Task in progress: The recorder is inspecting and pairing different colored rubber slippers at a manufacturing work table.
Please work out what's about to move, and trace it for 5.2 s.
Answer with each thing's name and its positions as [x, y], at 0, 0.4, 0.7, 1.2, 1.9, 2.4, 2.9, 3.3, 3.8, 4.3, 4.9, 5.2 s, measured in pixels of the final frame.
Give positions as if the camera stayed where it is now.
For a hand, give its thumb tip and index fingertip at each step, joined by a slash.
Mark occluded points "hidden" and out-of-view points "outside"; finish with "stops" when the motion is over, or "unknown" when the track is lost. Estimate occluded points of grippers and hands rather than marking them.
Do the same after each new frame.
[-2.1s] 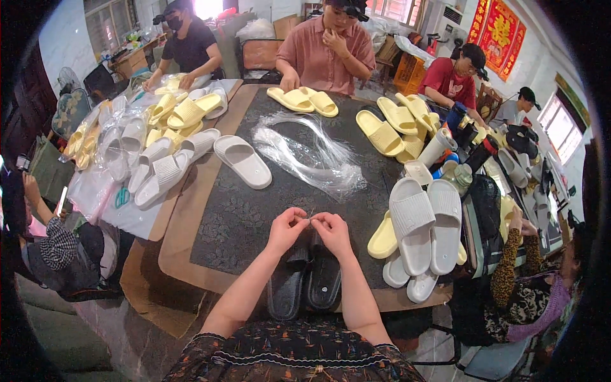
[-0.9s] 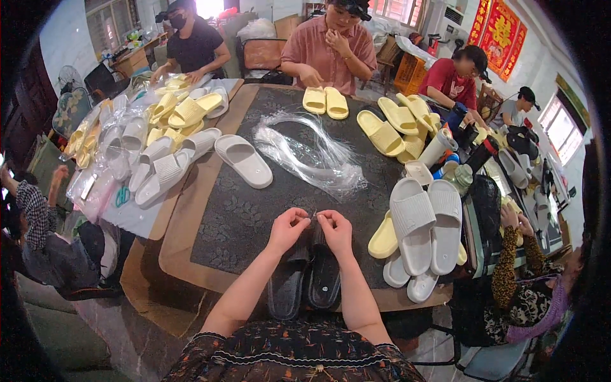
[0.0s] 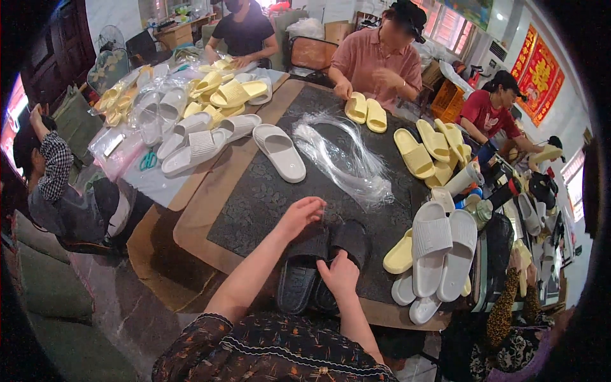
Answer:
pair of black slippers: [322, 267] [315, 263] [317, 263] [330, 252] [458, 235] stops
light grey slipper: [195, 153] [195, 153] [201, 157] [250, 231] [322, 272] [322, 272] [331, 285] stops
light grey slipper: [237, 129] [237, 129] [237, 129] [249, 184] [270, 218] [269, 217] [301, 266] [300, 274] stops
left hand: [317, 202]/[323, 202] [195, 156]/[172, 145] [197, 169]/[184, 156] [248, 244]/[249, 238] [302, 257]/[309, 243] [273, 220]/[263, 199] [286, 259]/[288, 238] [288, 272]/[289, 249] [334, 224]/[333, 219] [333, 227]/[332, 226] stops
right hand: [320, 261]/[337, 256] [315, 261]/[331, 255] [320, 261]/[332, 258] [333, 274]/[346, 263] [474, 235]/[479, 225] [413, 251]/[423, 238] [339, 245]/[343, 237] [333, 239]/[334, 239] [340, 228]/[341, 228] stops

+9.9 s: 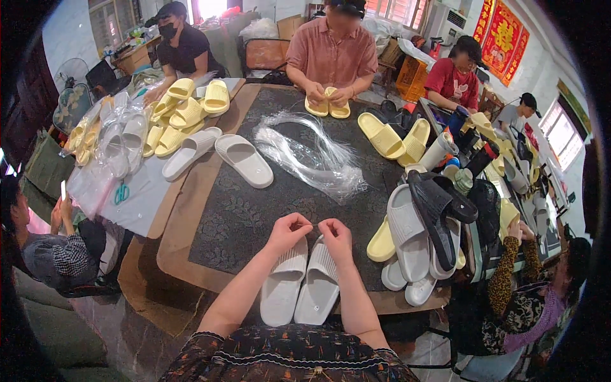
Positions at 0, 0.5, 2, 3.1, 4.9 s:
light grey slipper: [318, 283] [318, 283] [318, 283] [318, 283] [322, 268]
left hand: [310, 228]/[309, 226] [308, 227]/[306, 226] [309, 225]/[306, 224] [308, 225]/[305, 224] [295, 214]/[295, 215]
right hand: [320, 225]/[320, 226] [322, 223]/[322, 223] [320, 224]/[320, 226] [320, 224]/[321, 226] [295, 284]/[313, 280]

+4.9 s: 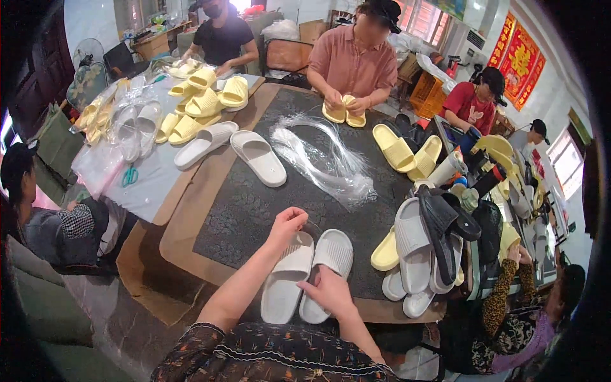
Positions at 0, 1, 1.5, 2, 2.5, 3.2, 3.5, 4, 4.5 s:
light grey slipper: [327, 272] [328, 272] [328, 272] [332, 273] [338, 271] [362, 254] [361, 251] [365, 244] [365, 244]
light grey slipper: [287, 279] [286, 277] [287, 277] [291, 276] [292, 274] [323, 258] [325, 257] [333, 217] [333, 217]
light grey slipper: [259, 159] [257, 158] [251, 192] [255, 246] [247, 244] [276, 266] [280, 267] [279, 267] [315, 268]
light grey slipper: [205, 144] [205, 144] [213, 152] [234, 181] [234, 182] [240, 251] [240, 255] [240, 255] [267, 256]
left hand: [306, 216]/[306, 217] [256, 167]/[248, 156] [237, 203]/[240, 188] [237, 259]/[244, 246] [224, 207]/[219, 189] [256, 257]/[247, 257] [258, 261]/[250, 262] [257, 260]/[248, 262] [280, 265]/[270, 267]
right hand: [299, 285]/[317, 283] [306, 276]/[315, 275] [304, 275]/[314, 275] [308, 276]/[318, 274] [308, 276]/[318, 275] [338, 253]/[348, 252] [334, 260]/[349, 252] [290, 263]/[297, 248] [329, 264]/[332, 246]

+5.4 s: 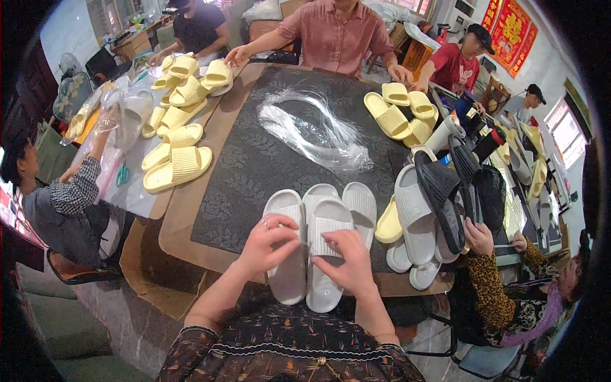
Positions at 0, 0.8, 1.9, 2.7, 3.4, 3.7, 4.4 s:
left hand: [297, 245]/[294, 240] [303, 220]/[303, 216] [308, 224]/[306, 224] [303, 219]/[299, 221] [303, 220]/[300, 221] [301, 218]/[300, 220] [305, 223]/[302, 223]
right hand: [318, 257]/[328, 236] [317, 221]/[320, 220] [316, 226]/[320, 226] stops

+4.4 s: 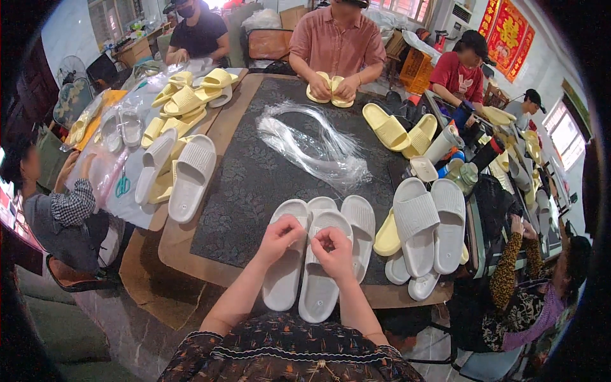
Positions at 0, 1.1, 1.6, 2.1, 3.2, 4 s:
light grey slipper: [324, 267] [329, 260] [327, 258] [464, 228] [465, 215] [465, 215]
light grey slipper: [285, 256] [287, 267] [279, 262] [424, 220] [436, 209] [436, 209]
light grey slipper: [192, 179] [192, 179] [190, 174] [245, 204] [289, 243] [326, 255]
light grey slipper: [156, 165] [156, 165] [156, 165] [195, 189] [233, 221] [281, 267]
left hand: [303, 236]/[301, 237] [285, 243]/[287, 241] [192, 161]/[190, 156] [224, 202]/[227, 187] [251, 224]/[240, 199] [293, 258]/[290, 239]
right hand: [314, 240]/[318, 241] [303, 269]/[315, 270] [305, 277]/[311, 269] [444, 230]/[447, 241] [303, 248]/[312, 223] [346, 268]/[349, 246]

